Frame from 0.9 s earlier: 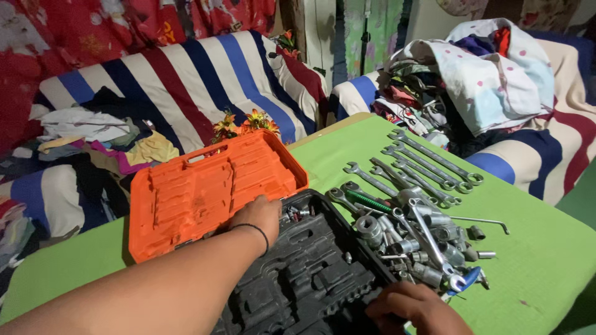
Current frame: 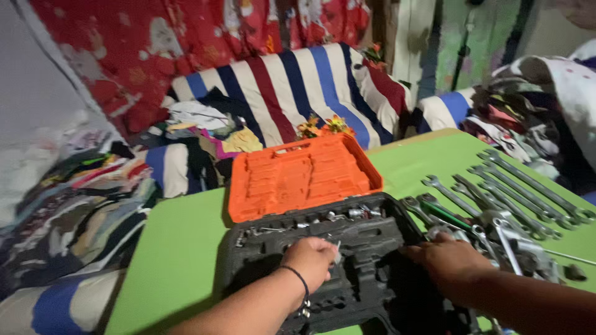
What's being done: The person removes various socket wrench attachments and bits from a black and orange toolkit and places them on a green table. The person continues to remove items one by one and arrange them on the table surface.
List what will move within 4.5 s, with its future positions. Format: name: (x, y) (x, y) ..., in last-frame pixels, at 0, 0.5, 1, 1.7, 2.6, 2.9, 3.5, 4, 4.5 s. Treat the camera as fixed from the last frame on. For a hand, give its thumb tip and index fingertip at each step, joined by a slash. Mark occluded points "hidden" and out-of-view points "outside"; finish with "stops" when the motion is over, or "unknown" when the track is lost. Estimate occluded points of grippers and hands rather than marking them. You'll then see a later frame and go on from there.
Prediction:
small silver bit: (338, 246) (341, 264) (397, 279) hidden hidden hidden hidden hidden hidden
small chrome socket: hidden hidden (415, 310) (483, 264) (389, 300) (402, 299) (407, 300) (407, 297) hidden
short metal bit: (241, 239) (241, 239) (241, 239) (241, 239) hidden hidden hidden hidden (304, 238)
left hand: (338, 248)/(339, 253) (340, 274)/(336, 269) (396, 286)/(383, 284) (348, 283)/(345, 282) (239, 237)/(243, 221) (246, 231)/(249, 228) (236, 222)/(244, 221) (230, 230)/(235, 228) (301, 238)/(306, 232)
right hand: (431, 264)/(400, 245) (421, 269)/(421, 261) (414, 286)/(401, 297) (480, 275)/(485, 258) (368, 309)/(368, 282) (380, 305)/(383, 286) (385, 306)/(388, 292) (383, 301)/(385, 292) (364, 255)/(350, 258)

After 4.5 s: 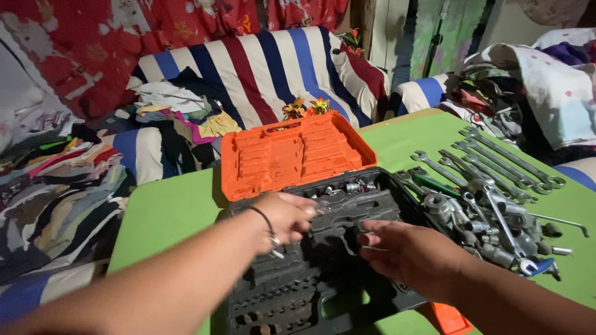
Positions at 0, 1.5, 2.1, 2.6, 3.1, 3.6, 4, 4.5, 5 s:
left hand: (310, 214)/(312, 209) (353, 220)/(340, 212) (361, 254)/(352, 252) (319, 247)/(312, 251) (315, 216)/(304, 205) (323, 210)/(315, 208) (329, 213)/(315, 214) (332, 210)/(330, 210) (331, 216)/(337, 210)
right hand: (379, 224)/(364, 228) (398, 224)/(384, 238) (389, 251)/(382, 251) (462, 203)/(453, 203) (453, 225)/(445, 214) (414, 263)/(407, 253) (417, 260)/(410, 248) (422, 256)/(416, 246) (412, 253)/(408, 243)

